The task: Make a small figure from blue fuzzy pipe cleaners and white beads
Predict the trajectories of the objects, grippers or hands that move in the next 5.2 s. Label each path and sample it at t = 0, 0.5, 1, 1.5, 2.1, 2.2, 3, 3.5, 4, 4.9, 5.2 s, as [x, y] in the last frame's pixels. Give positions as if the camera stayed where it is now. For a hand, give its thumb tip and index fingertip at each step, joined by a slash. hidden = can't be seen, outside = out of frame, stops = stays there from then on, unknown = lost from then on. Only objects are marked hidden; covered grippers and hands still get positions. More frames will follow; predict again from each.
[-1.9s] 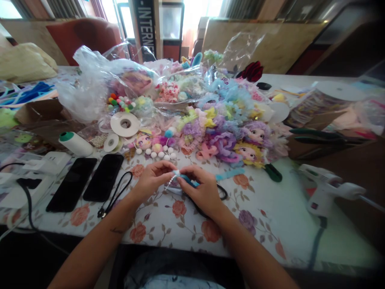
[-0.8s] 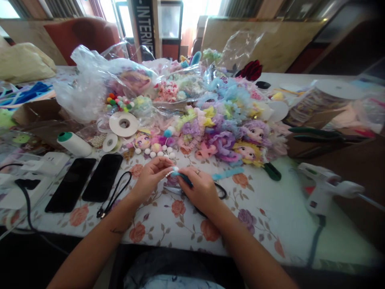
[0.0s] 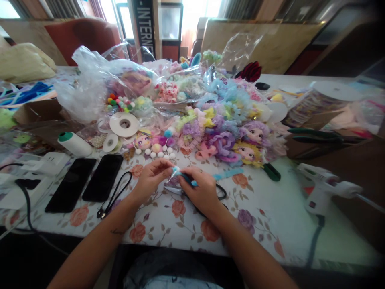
left hand: [174, 169]/[173, 166] [178, 173]/[178, 166] [175, 171]/[177, 164] [176, 169]/[177, 162] [174, 171]/[178, 170] [175, 171]/[178, 171] [174, 172]/[179, 172] [174, 172]/[180, 175] [177, 175]/[180, 177] [176, 173]/[177, 170] [175, 172]/[178, 171]

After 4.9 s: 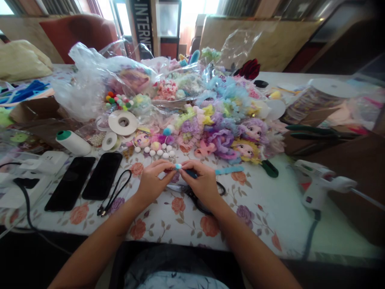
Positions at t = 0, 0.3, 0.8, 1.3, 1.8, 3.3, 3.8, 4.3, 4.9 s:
left hand: [176, 170]/[177, 168] [175, 170]/[178, 169] [176, 169]/[178, 167] [175, 166]/[176, 164] [178, 170]/[178, 166] [172, 164]/[172, 158] [171, 163]/[172, 158] [166, 161]/[165, 153] [166, 162]/[167, 153]
right hand: [180, 169]/[181, 171] [180, 169]/[180, 171] [180, 167]/[182, 168] [181, 167]/[183, 168] [180, 173]/[175, 168] [182, 171]/[177, 167] [183, 171]/[175, 167] [213, 171]/[211, 165] [298, 188]/[317, 194]

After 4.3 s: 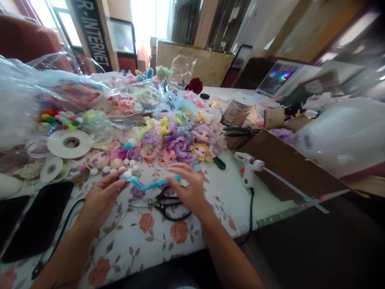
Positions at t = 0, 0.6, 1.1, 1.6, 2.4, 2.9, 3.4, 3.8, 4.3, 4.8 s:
blue pipe cleaner with white beads: [142, 186] [140, 187] [136, 185] [131, 182] stops
white hot glue gun: [250, 165] [249, 163] [181, 175] [163, 187] stops
right hand: [170, 178]/[168, 172] [239, 173]/[248, 175] [169, 193]/[167, 186] [150, 198]/[154, 206] [150, 198]/[154, 207] [151, 199]/[155, 208] [152, 199]/[155, 207] [151, 199]/[153, 205] [153, 199]/[156, 208] [153, 198]/[157, 208]

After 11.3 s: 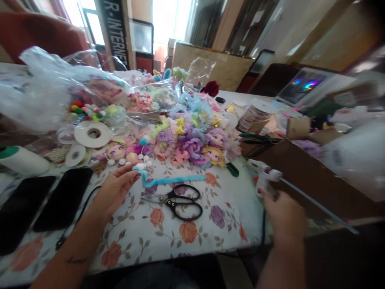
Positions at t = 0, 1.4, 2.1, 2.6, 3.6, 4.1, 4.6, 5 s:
white hot glue gun: [265, 176] [252, 174] stops
left hand: [138, 170]/[137, 161] [145, 177]/[146, 167] [147, 180]/[148, 172] [147, 180]/[149, 171] [145, 185]/[152, 177] [147, 180]/[152, 176] [148, 181]/[150, 174] [147, 184]/[151, 177]
right hand: [259, 185]/[263, 189] [152, 181]/[150, 180] [154, 183]/[149, 184] [153, 186]/[145, 187] [153, 183]/[151, 187] [153, 183]/[154, 186] stops

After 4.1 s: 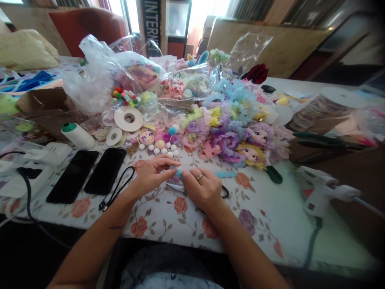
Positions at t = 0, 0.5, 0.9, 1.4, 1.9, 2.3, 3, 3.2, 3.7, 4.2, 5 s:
blue pipe cleaner with white beads: [179, 173] [181, 174] [181, 175] [179, 177] [180, 178] [181, 178] [179, 176] [180, 178] [180, 178] [179, 182] [189, 172]
left hand: [177, 169]/[182, 166] [178, 170]/[179, 163] [176, 173]/[180, 167] [174, 177]/[182, 172] [177, 177]/[186, 170] [178, 173]/[186, 169] [178, 172]/[183, 170] [178, 174]/[183, 172] [177, 176]/[182, 170] [176, 174]/[182, 160] [177, 171]/[180, 157]
right hand: [183, 173]/[183, 176] [184, 173]/[185, 176] [184, 175]/[184, 177] [185, 178]/[183, 179] [186, 180]/[184, 180] [185, 177]/[184, 178] [184, 177]/[182, 178] [184, 176]/[182, 178] [185, 175]/[181, 177] [180, 179]/[175, 172] [186, 174]/[188, 170]

